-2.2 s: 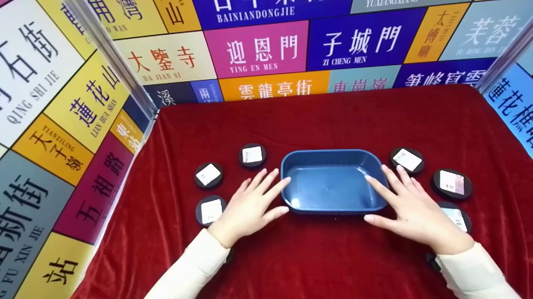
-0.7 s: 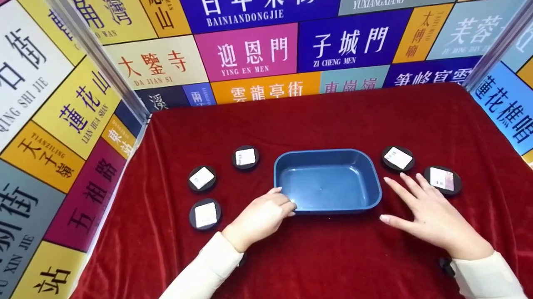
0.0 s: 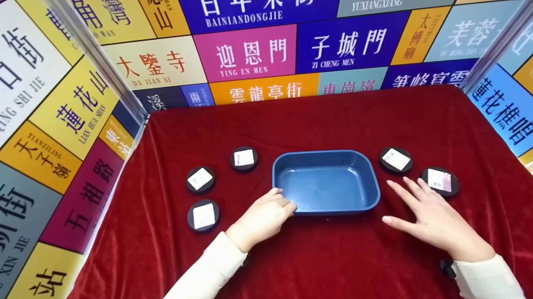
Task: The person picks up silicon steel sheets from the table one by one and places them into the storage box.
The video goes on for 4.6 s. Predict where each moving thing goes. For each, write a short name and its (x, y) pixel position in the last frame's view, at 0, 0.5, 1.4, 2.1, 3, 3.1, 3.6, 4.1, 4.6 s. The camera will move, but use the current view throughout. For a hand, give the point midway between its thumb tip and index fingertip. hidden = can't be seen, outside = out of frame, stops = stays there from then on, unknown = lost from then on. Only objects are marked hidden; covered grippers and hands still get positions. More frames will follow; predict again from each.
black disc with white label: (435, 215) (435, 215) (435, 215) (435, 215) (435, 215) (435, 215) (433, 215) (431, 215) (425, 211)

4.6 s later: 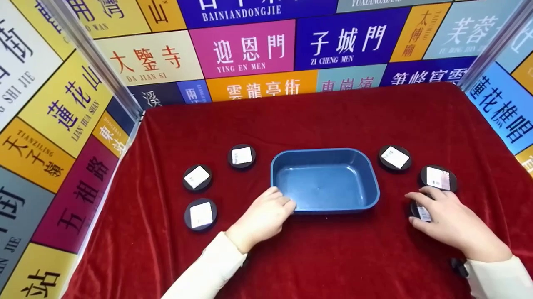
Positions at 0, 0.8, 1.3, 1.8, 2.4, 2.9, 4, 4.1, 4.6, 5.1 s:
black disc with white label: (426, 210) (420, 200) (413, 194) (407, 190) (396, 184) (379, 181) (342, 181) (339, 181) (327, 180) (318, 180)
right hand: (413, 204) (407, 194) (402, 187) (396, 184) (384, 179) (368, 175) (333, 179) (330, 178) (319, 179) (311, 179)

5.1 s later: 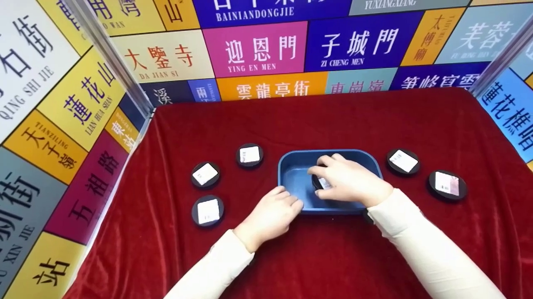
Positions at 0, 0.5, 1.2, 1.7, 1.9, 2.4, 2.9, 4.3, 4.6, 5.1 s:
black disc with white label: (326, 180) (318, 177) (310, 173) (307, 171) (305, 171) (301, 174) (298, 177) stops
right hand: (318, 179) (312, 176) (304, 174) (301, 171) (299, 171) (295, 174) (294, 176) (293, 176) (296, 173) (300, 171)

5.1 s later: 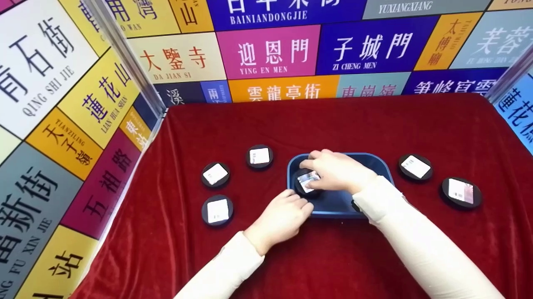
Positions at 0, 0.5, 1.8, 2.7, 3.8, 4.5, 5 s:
right hand: (310, 174) (316, 173) (335, 172) (352, 172) (371, 170) (386, 172) (397, 173)

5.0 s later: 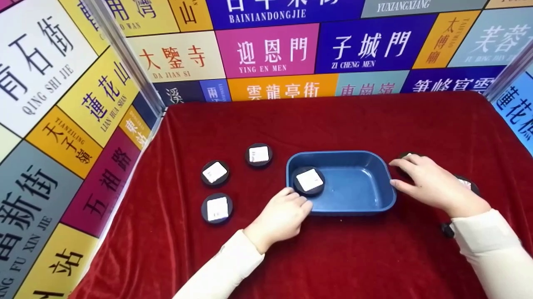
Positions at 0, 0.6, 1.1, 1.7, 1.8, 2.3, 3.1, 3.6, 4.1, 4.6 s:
black disc with white and pink label: (463, 187) (463, 187) (463, 187) (463, 187) (463, 187) (463, 187) (456, 187) (454, 187) stops
right hand: (395, 171) (403, 175) (417, 177) (433, 180) (434, 181) (440, 183) stops

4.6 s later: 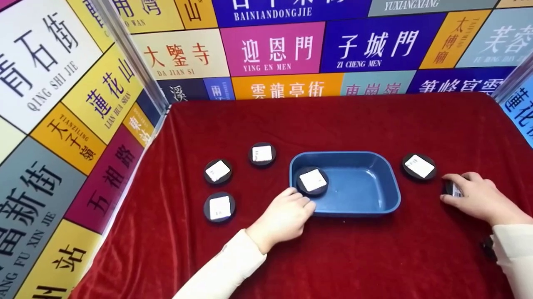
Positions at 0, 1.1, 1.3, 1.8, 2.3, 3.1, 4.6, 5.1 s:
black disc with white and pink label: (459, 189) (454, 192) (452, 192) (445, 192) (441, 190) (436, 188) (426, 185) (423, 184)
right hand: (446, 183) (439, 186) (438, 186) (432, 187) (427, 185) (423, 184) (413, 180) (411, 179)

